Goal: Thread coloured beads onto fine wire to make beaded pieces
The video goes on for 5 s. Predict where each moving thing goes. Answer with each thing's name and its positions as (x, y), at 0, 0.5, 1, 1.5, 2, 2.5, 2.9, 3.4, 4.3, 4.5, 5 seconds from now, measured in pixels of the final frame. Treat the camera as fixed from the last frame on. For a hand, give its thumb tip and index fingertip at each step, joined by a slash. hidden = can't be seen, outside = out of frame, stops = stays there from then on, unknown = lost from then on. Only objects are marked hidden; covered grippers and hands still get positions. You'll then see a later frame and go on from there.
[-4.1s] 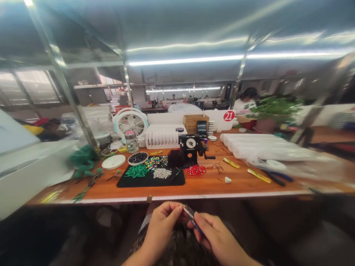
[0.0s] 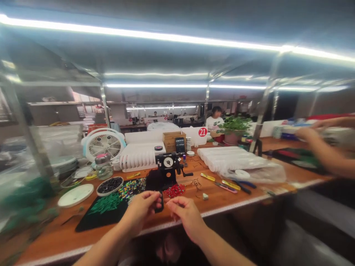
thin dark wire: (165, 201) (164, 228) (162, 232) (163, 226) (163, 232) (164, 232) (164, 232) (164, 232) (164, 233) (164, 235) (162, 217)
right hand: (168, 203)/(166, 207) (162, 229)/(164, 235) (161, 234)/(162, 243) (169, 219)/(171, 229) (163, 242)/(165, 255) (164, 243)/(165, 255) (164, 241)/(166, 255) (166, 242)/(167, 255) (166, 242)/(168, 257) (167, 239)/(172, 262) (163, 219)/(168, 238)

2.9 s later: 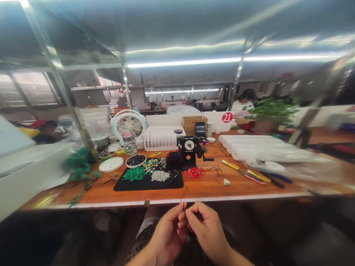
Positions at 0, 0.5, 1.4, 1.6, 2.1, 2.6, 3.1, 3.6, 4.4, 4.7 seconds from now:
thin dark wire: (185, 202) (184, 203) (185, 203) (184, 205) (182, 190) (184, 206) (182, 207) (182, 210) stops
left hand: (183, 203)/(181, 216) (186, 204)/(184, 213) (188, 206)/(182, 222) (190, 210)/(185, 225) (188, 193)/(184, 199) (189, 211)/(185, 227) (187, 211)/(182, 227) (186, 215)/(182, 232) stops
right hand: (185, 209)/(186, 220) (187, 210)/(188, 221) (187, 210)/(189, 222) (187, 208)/(192, 226) (184, 192)/(187, 208) (187, 210)/(191, 227) (187, 211)/(189, 228) (186, 214)/(185, 235) (186, 223)/(189, 236) (183, 216)/(187, 234)

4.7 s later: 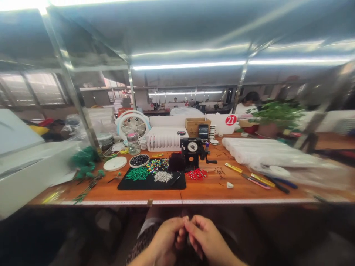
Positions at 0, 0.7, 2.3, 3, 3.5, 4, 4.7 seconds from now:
thin dark wire: (183, 211) (182, 211) (226, 194) (226, 195) (209, 188) (198, 192) (198, 193)
small metal hook: hidden hidden hidden (206, 160) (197, 186) (196, 197) (196, 198)
left hand: (188, 217)/(182, 231) (186, 217)/(181, 231) (208, 166)/(207, 169) (208, 160)/(207, 163) (199, 187)/(195, 184) (196, 198)/(194, 196) (197, 199)/(197, 204)
right hand: (185, 216)/(189, 234) (182, 216)/(186, 232) (224, 197)/(227, 209) (224, 199)/(228, 213) (206, 191)/(210, 201) (196, 192)/(198, 201) (197, 191)/(199, 201)

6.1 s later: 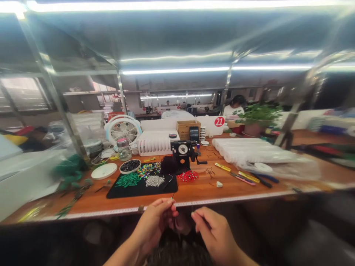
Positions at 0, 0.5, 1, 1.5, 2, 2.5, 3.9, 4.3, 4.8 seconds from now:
thin dark wire: (180, 208) (186, 205) (186, 193) (185, 192) (181, 186) (183, 178) (173, 180) (169, 187) (172, 181)
small metal hook: (172, 198) (184, 195) (185, 192) (184, 191) (180, 185) hidden hidden (170, 181) (170, 182)
left hand: (175, 200)/(174, 204) (184, 197)/(184, 199) (185, 195)/(186, 196) (185, 194)/(186, 200) (181, 189)/(181, 194) (180, 187)/(186, 189) (170, 187)/(174, 189) (170, 181)/(169, 186) (169, 188)/(174, 191)
right hand: (195, 214)/(195, 227) (191, 210)/(188, 215) (187, 191)/(185, 196) (185, 188)/(185, 195) (187, 191)/(181, 194) (182, 176)/(180, 179) (176, 174)/(172, 180) (171, 185)/(174, 187) (174, 174)/(171, 180)

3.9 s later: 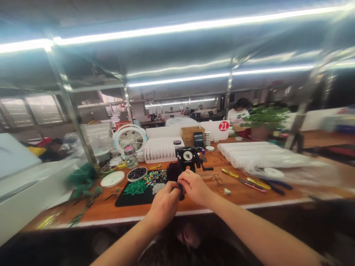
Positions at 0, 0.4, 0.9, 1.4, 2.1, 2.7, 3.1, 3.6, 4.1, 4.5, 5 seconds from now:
thin dark wire: (180, 186) (176, 193) (179, 188) (177, 194) (175, 190) (177, 185) (175, 193) (180, 183) (179, 183) (181, 188) (183, 190)
left hand: (177, 193)/(181, 196) (177, 188)/(176, 193) (176, 194)/(181, 198) (175, 191)/(175, 195) (173, 186)/(172, 190) (175, 190)/(179, 194) (174, 190)/(174, 193) (177, 189)/(181, 193) (174, 190)/(179, 187) (182, 186)/(180, 191) (182, 192)/(183, 197)
right hand: (182, 181)/(179, 186) (178, 192)/(181, 194) (181, 181)/(178, 186) (180, 196)/(178, 202) (175, 195)/(177, 199) (179, 179)/(177, 183) (178, 194)/(176, 200) (178, 181)/(178, 184) (180, 187)/(181, 189) (185, 188)/(182, 194) (184, 190)/(183, 196)

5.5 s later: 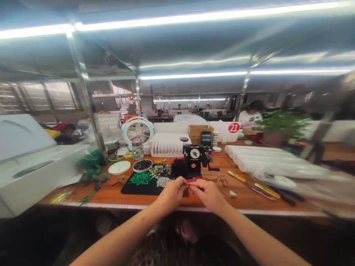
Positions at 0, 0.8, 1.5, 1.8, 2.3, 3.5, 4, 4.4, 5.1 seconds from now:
left hand: (187, 186)/(189, 191) (191, 183)/(190, 182) (190, 179)/(188, 180) (193, 180)/(190, 182) (194, 181)/(190, 183) (190, 184)/(190, 187) (187, 175)/(186, 181) (193, 179)/(191, 181) (193, 188)/(191, 188)
right hand: (191, 187)/(187, 189) (193, 183)/(190, 186) (193, 185)/(190, 189) (194, 185)/(193, 191) stops

